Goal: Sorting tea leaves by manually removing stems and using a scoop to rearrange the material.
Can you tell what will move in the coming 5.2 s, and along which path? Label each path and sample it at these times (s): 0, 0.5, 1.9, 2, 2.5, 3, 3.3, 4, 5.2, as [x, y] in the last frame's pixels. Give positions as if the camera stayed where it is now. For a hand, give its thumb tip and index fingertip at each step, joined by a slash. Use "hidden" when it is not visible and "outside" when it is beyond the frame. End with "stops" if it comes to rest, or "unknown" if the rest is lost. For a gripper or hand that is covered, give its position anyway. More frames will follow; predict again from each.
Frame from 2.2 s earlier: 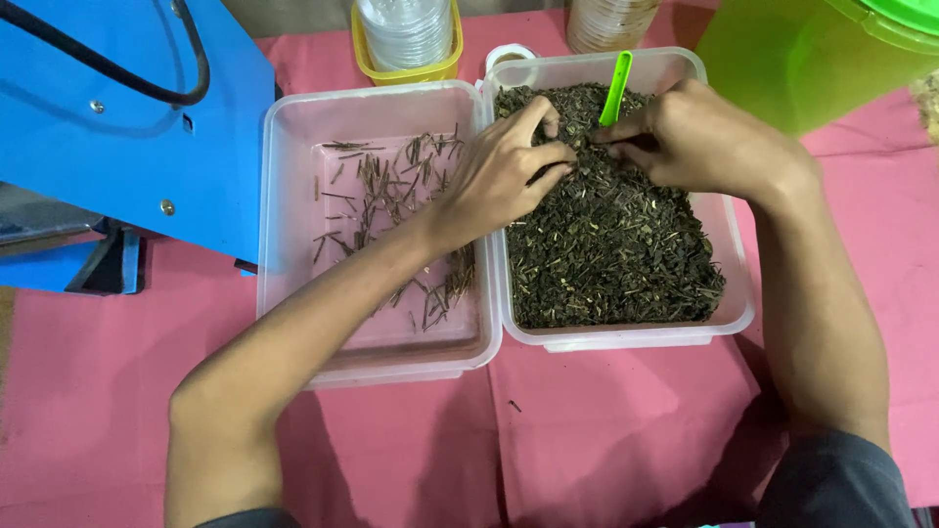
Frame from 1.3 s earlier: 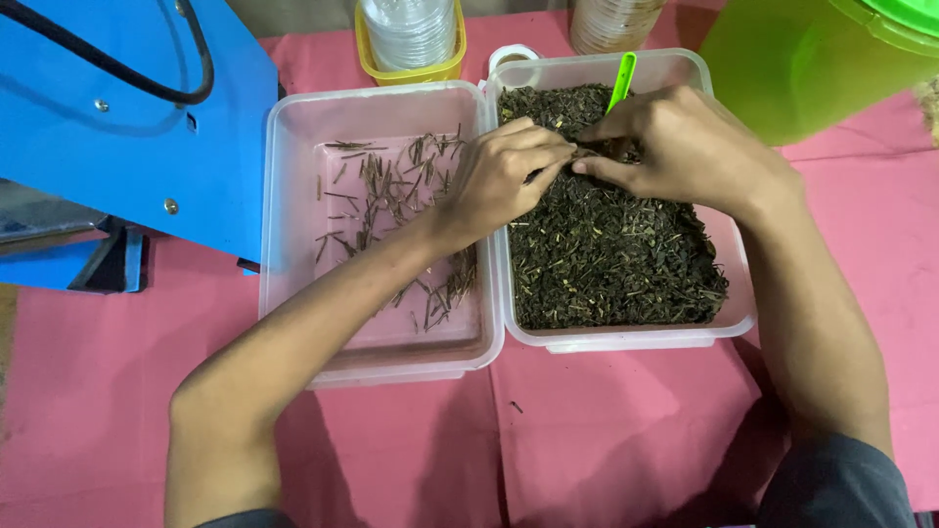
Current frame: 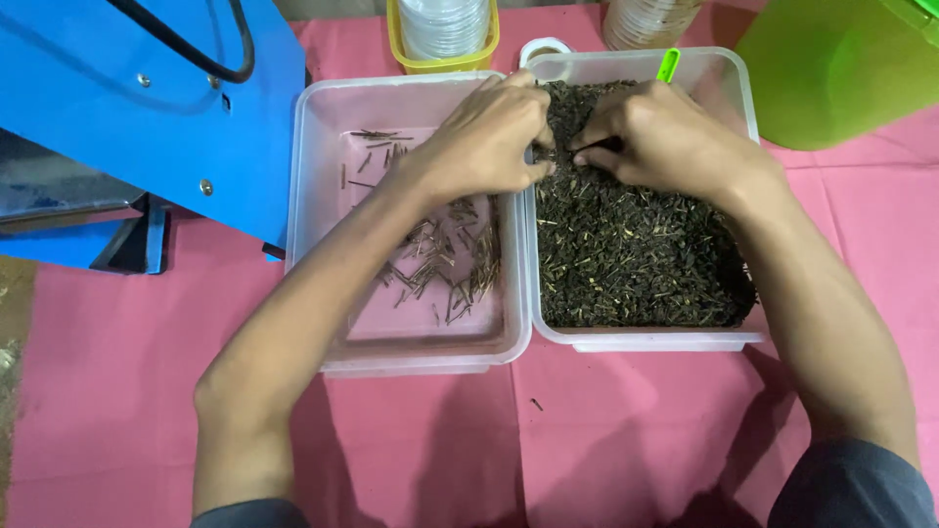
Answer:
green plastic scoop: [665, 73] [665, 73] [659, 98] [664, 100] [710, 65] [679, 106] [697, 114] [679, 56] [683, 71]
left hand: [549, 179]/[544, 154] [596, 166]/[601, 144] [615, 177]/[638, 157] [615, 180]/[627, 163] [617, 173]/[611, 171] [619, 167]/[608, 171] [616, 160]/[614, 155] [592, 141]/[592, 140] [611, 152]/[615, 154]
right hand: [594, 156]/[577, 154] [647, 146]/[611, 136] [632, 112]/[665, 113] [640, 106]/[665, 108] [695, 56]/[712, 50] [675, 131]/[689, 120] [680, 114]/[692, 93] [681, 55]/[688, 40] [647, 176]/[641, 139]

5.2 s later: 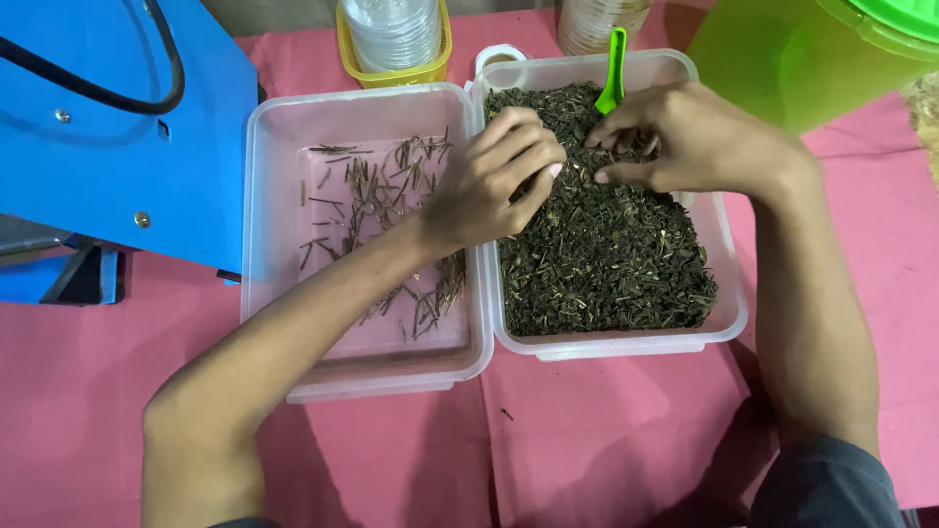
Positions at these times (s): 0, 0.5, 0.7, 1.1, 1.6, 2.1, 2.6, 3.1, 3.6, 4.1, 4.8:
left hand: [559, 161]/[563, 163] [559, 167]/[562, 166] [558, 162]/[563, 157] [556, 157]/[569, 157] [549, 157]/[551, 132] [549, 155]/[558, 129] [550, 148]/[549, 137] [550, 144]/[548, 130] [541, 151]/[543, 140] [542, 149]/[544, 140] [548, 151]/[550, 147]
right hand: [600, 182]/[594, 145] [603, 152]/[595, 148] [585, 167]/[584, 156] [570, 181]/[573, 171] [587, 145]/[578, 139] [588, 125]/[576, 117] [560, 152]/[565, 141] [561, 141]/[558, 130] [561, 140]/[563, 136] stops

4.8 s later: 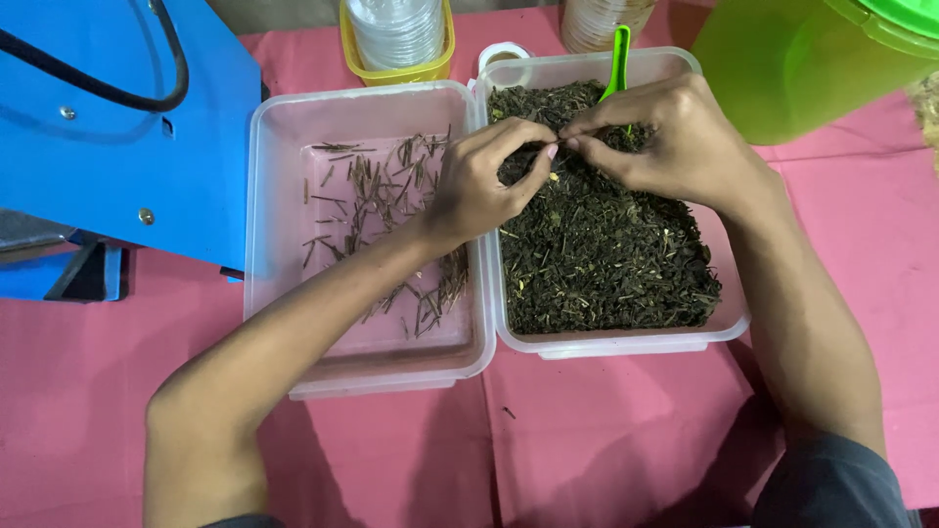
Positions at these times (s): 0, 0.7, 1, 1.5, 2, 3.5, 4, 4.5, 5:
green plastic scoop: [618, 81] [618, 81] [618, 81] [618, 81] [618, 81] [621, 90] [655, 65] [631, 115] [641, 79]
thin brown tea stem: [559, 141] [559, 142] [562, 149] [529, 145] [445, 175] hidden hidden hidden hidden
left hand: [553, 148]/[554, 144] [552, 146]/[550, 152] [554, 159]/[560, 146] [526, 152]/[531, 148] [421, 168]/[439, 185] [581, 158]/[595, 120] [523, 177]/[515, 176] [529, 188]/[531, 195] [560, 170]/[571, 163]
right hand: [570, 143]/[568, 135] [563, 150]/[571, 141] [564, 161]/[578, 149] [531, 154]/[546, 142] [450, 189]/[444, 171] [601, 98]/[632, 98] [653, 54]/[672, 52] [634, 134]/[639, 135] [632, 56]/[649, 57]

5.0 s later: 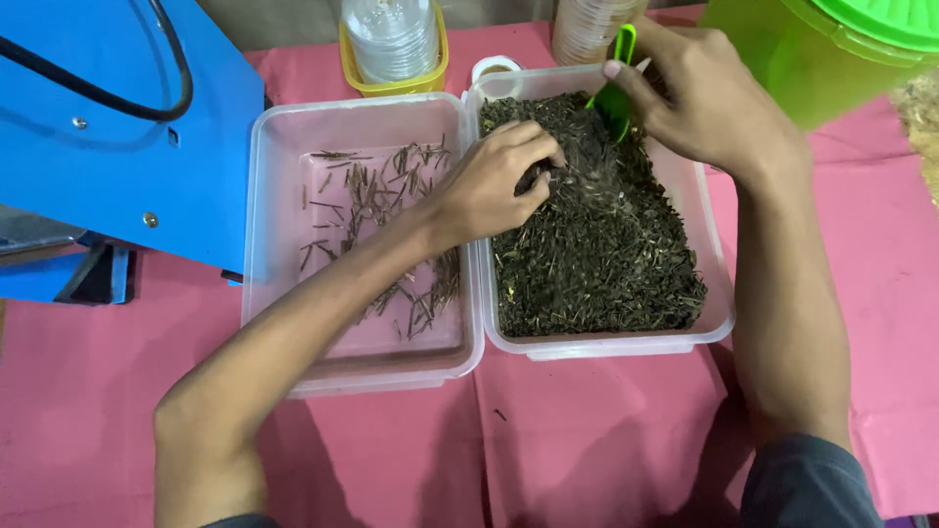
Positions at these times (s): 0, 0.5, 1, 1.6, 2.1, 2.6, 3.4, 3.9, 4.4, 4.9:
green plastic scoop: [615, 91] [634, 131] [611, 167] [596, 121] [637, 136] [623, 147] stops
left hand: [546, 178]/[556, 171] [558, 184]/[585, 146] [549, 180]/[575, 145] [544, 169]/[563, 148] [546, 186]/[537, 181] [550, 167]/[554, 166] [544, 151]/[543, 159] [528, 127]/[536, 140] [530, 127]/[535, 149] [532, 127]/[534, 149]
right hand: [611, 69]/[627, 70] [621, 119]/[621, 118] [602, 154]/[631, 159] [593, 96]/[605, 101] [628, 121]/[642, 113] [615, 156]/[600, 157] [587, 285]/[599, 240] [595, 154]/[581, 133] [543, 197]/[533, 171] [614, 148]/[574, 141]

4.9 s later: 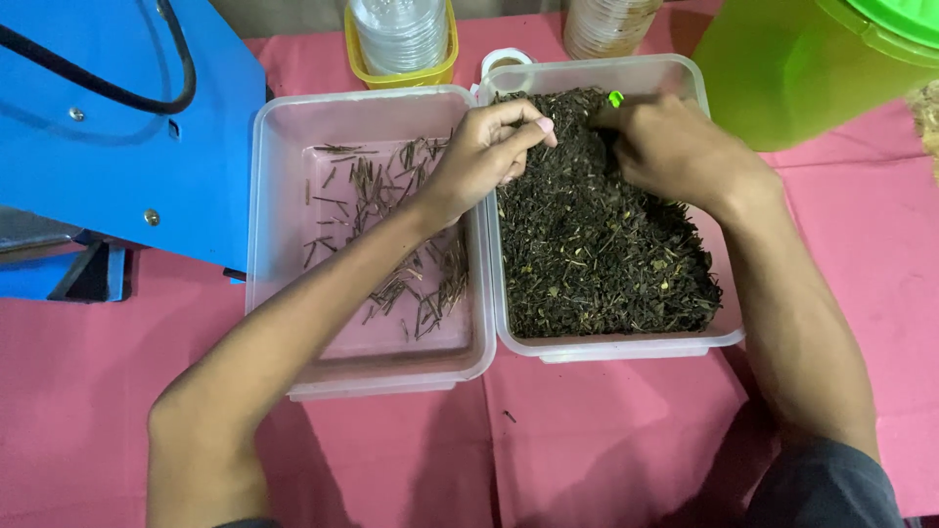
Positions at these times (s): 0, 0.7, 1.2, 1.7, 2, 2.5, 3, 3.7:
left hand: [550, 124]/[551, 147] [553, 158]/[540, 137] [553, 150]/[552, 143] [558, 152]/[552, 137] [556, 144]/[558, 135] [549, 144]/[553, 123] [548, 144]/[548, 132] [553, 147]/[547, 142]
right hand: [631, 146]/[589, 139] [591, 139]/[561, 120] [584, 147]/[571, 141] [571, 143]/[559, 132] [571, 145]/[554, 116] [571, 133]/[563, 126] [570, 133]/[580, 116] [626, 162]/[613, 114]

